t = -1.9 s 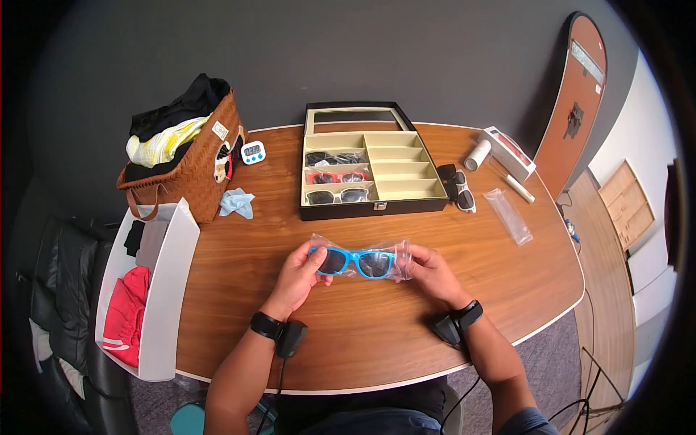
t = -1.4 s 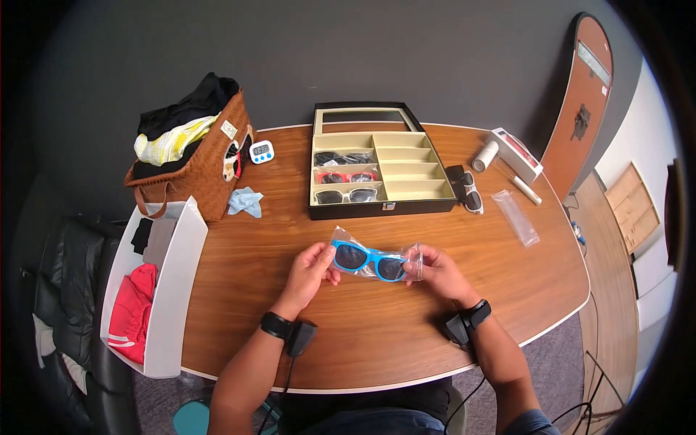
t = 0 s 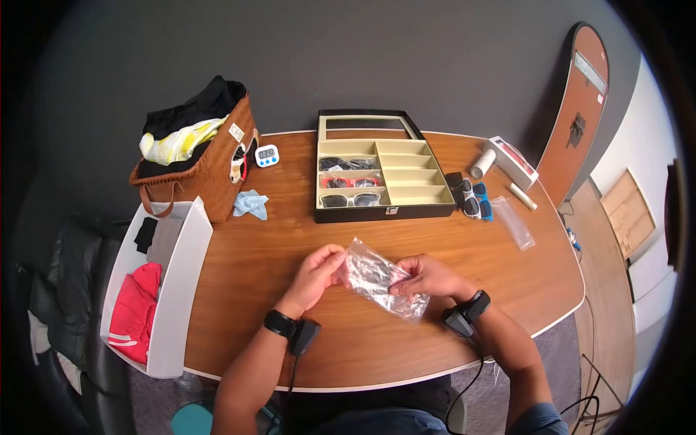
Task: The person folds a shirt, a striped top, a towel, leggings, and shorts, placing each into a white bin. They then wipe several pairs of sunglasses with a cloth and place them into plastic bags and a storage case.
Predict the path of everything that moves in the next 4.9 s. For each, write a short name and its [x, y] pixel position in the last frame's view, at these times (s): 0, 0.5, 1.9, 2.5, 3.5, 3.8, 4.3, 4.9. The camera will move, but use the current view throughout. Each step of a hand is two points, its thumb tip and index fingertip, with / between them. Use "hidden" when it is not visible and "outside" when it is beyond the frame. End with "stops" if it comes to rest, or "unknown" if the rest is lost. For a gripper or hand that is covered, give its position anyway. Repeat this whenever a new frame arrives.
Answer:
clear plastic bag: [383, 279] [377, 282] [513, 223] stops
white sunglasses: [350, 200] [350, 200] [347, 201] [354, 195] [368, 264] [371, 262] [374, 279] [468, 200]
clear plastic bag: [353, 200] [353, 200] [348, 200] [350, 195] [381, 264] [383, 262] [383, 278] [383, 266]
left hand: [341, 255]/[350, 259] [347, 254]/[351, 260] [345, 252]/[350, 265] [339, 246]/[341, 243] [332, 243]/[347, 247] [335, 245]/[349, 250] [343, 251]/[356, 254] [333, 245]/[344, 250]
right hand: [392, 295]/[388, 289] [412, 288]/[405, 263] [382, 205]/[380, 198] [366, 198]/[365, 196] [423, 265]/[415, 265] [423, 261]/[414, 254] [406, 279]/[406, 277] [484, 217]/[484, 218]

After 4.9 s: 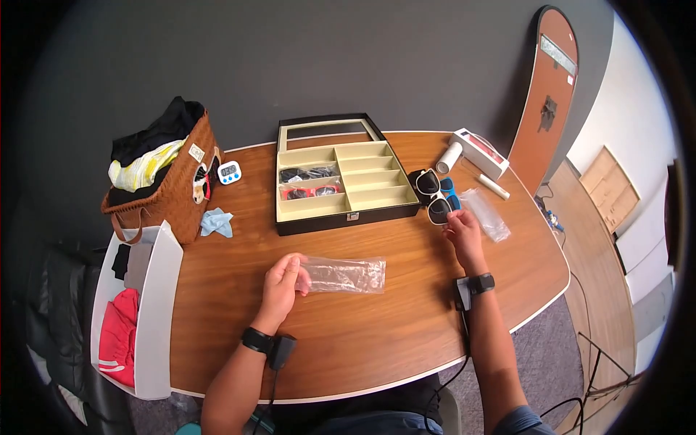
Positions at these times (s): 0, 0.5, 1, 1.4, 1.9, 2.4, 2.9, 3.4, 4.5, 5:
clear plastic bag: [343, 275] [353, 291] [347, 285] [345, 279] [491, 176] [489, 197] [486, 216] stops
red sunglasses: [311, 192] [311, 192] [311, 192] [311, 192] [311, 192] [311, 192] [313, 192] [327, 220] [332, 272] [340, 269]
clear plastic bag: [314, 191] [314, 191] [314, 191] [314, 191] [314, 191] [314, 191] [309, 192] [323, 217] [342, 271] [346, 269]
left hand: [293, 258]/[305, 261] [309, 266]/[321, 271] [306, 265]/[313, 271] [298, 260]/[308, 266] [300, 262]/[310, 265] [302, 262]/[311, 268] [301, 262]/[312, 268] [288, 256]/[295, 247] [291, 257]/[311, 265] [298, 261]/[319, 268]
right hand: [450, 213]/[451, 214] [361, 281]/[358, 258] [373, 279]/[366, 264] [384, 276]/[376, 269] [503, 206]/[503, 199] [453, 207]/[454, 205] [327, 182]/[341, 184] [359, 184]/[358, 190] [377, 272]/[371, 270] [375, 272]/[370, 260]

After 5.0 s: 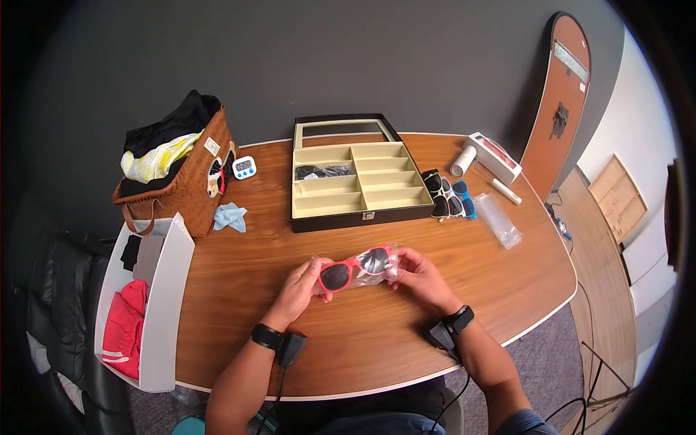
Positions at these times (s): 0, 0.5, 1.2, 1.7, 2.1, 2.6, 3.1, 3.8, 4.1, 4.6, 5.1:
red sunglasses: [355, 268] [354, 267] [461, 186] [443, 197] stops
clear plastic bag: [361, 268] [360, 267] [346, 259] [367, 292] [360, 290] [355, 287] [354, 279] [355, 281] [349, 277] [353, 276] [502, 206]
left hand: [314, 258]/[334, 266] [313, 258]/[331, 265] [291, 250]/[309, 254] [327, 265]/[339, 271] [324, 263]/[331, 266] [320, 261]/[327, 266] [311, 258]/[318, 265] stops
right hand: [390, 271]/[385, 259] [392, 265]/[392, 250] [472, 208]/[467, 211] [420, 239]/[418, 224] [369, 292]/[372, 290] [378, 299]/[371, 275] [387, 274]/[380, 253] [392, 269]/[386, 247] [381, 286]/[373, 275] [392, 274]/[386, 268] [519, 220]/[518, 216]

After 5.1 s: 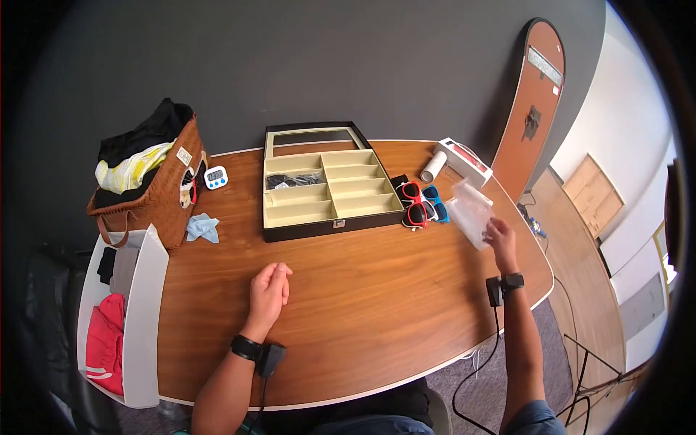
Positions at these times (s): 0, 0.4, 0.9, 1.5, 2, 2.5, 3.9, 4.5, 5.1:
clear plastic bag: [473, 209] [469, 226] stops
black sunglasses: [293, 181] [293, 181] [281, 181] [283, 172] [299, 276] [315, 279] [325, 287] [418, 201] [409, 212]
clear plastic bag with white label: [296, 179] [296, 179] [285, 180] [284, 171] [299, 274] [317, 277] [334, 284] [316, 262] [320, 267]
left hand: [281, 265]/[290, 276] [285, 266]/[293, 278] [286, 267]/[295, 278] [288, 266]/[295, 274] [289, 269]/[291, 268] [281, 265]/[292, 269] [283, 265]/[302, 267] [262, 259]/[279, 258] [267, 261]/[284, 262]
right hand: [490, 222]/[489, 218] [469, 230]/[473, 222] [299, 187]/[302, 181] [289, 170]/[291, 167] [330, 259]/[326, 249] [358, 275]/[354, 275] [363, 276]/[357, 276] [442, 219]/[438, 221] [412, 235]/[419, 223]

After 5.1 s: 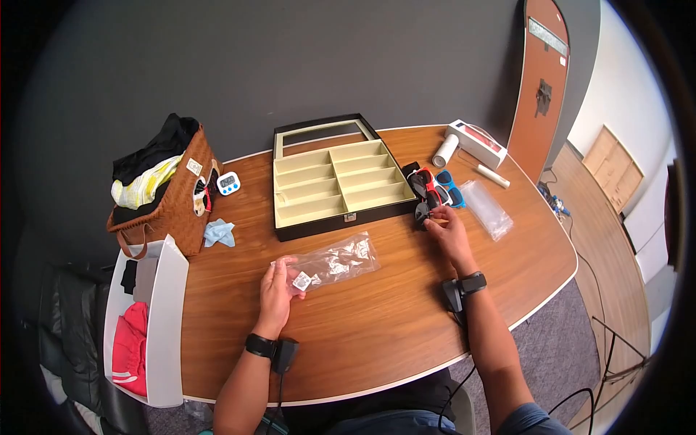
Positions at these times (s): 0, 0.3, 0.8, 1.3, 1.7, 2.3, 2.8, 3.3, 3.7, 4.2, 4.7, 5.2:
black sunglasses: [421, 200] [421, 200] [419, 202] [429, 195] [429, 192] [402, 260] [402, 260] [402, 260] [402, 260] [401, 261] [448, 201] [420, 189]
clear plastic bag with white label: [332, 262] [335, 262] [336, 262] [336, 262] [334, 264] [340, 283] [330, 277] [406, 195] [486, 212] [465, 228] stops
right hand: [425, 223]/[432, 210] [418, 231]/[433, 207] [422, 225]/[428, 207] [429, 219]/[432, 207] [434, 220]/[437, 201] [374, 278]/[368, 267] [381, 265]/[372, 242] [443, 212]/[438, 205] [505, 223]/[511, 211] [429, 276]/[432, 267] [469, 182]/[466, 186] [440, 183]/[440, 166]

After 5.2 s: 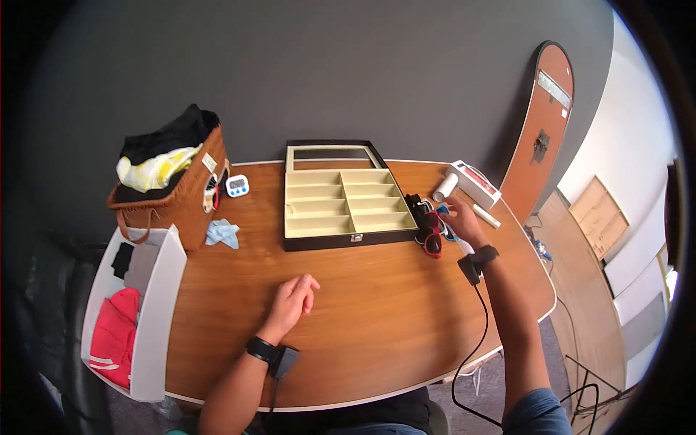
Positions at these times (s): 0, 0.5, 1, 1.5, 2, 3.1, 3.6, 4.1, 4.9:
clear plastic bag with white label: [464, 245] [477, 236] [473, 261] stops
red shorts with white stripes: [114, 336] [114, 336] [114, 336] [121, 320] [91, 275] [212, 207] [263, 277] [236, 202] [259, 190]
light blue towel: hidden hidden hidden hidden [95, 336] [350, 278] stops
gray leggings: hidden hidden hidden hidden [113, 295] [281, 320] stops
pink striped top: hidden hidden hidden hidden [119, 343] [227, 344] stops
left hand: [305, 276]/[316, 291] [307, 277]/[317, 290] [299, 283]/[305, 287] [146, 354]/[127, 316] [94, 302]/[84, 282] [215, 124]/[227, 156] [259, 171]/[257, 195] [222, 130]/[227, 144] [237, 125]/[247, 133]
right hand: [442, 217]/[443, 202] [478, 256]/[478, 244] [366, 283]/[358, 283] [342, 307]/[336, 310] [343, 311]/[335, 313] stops

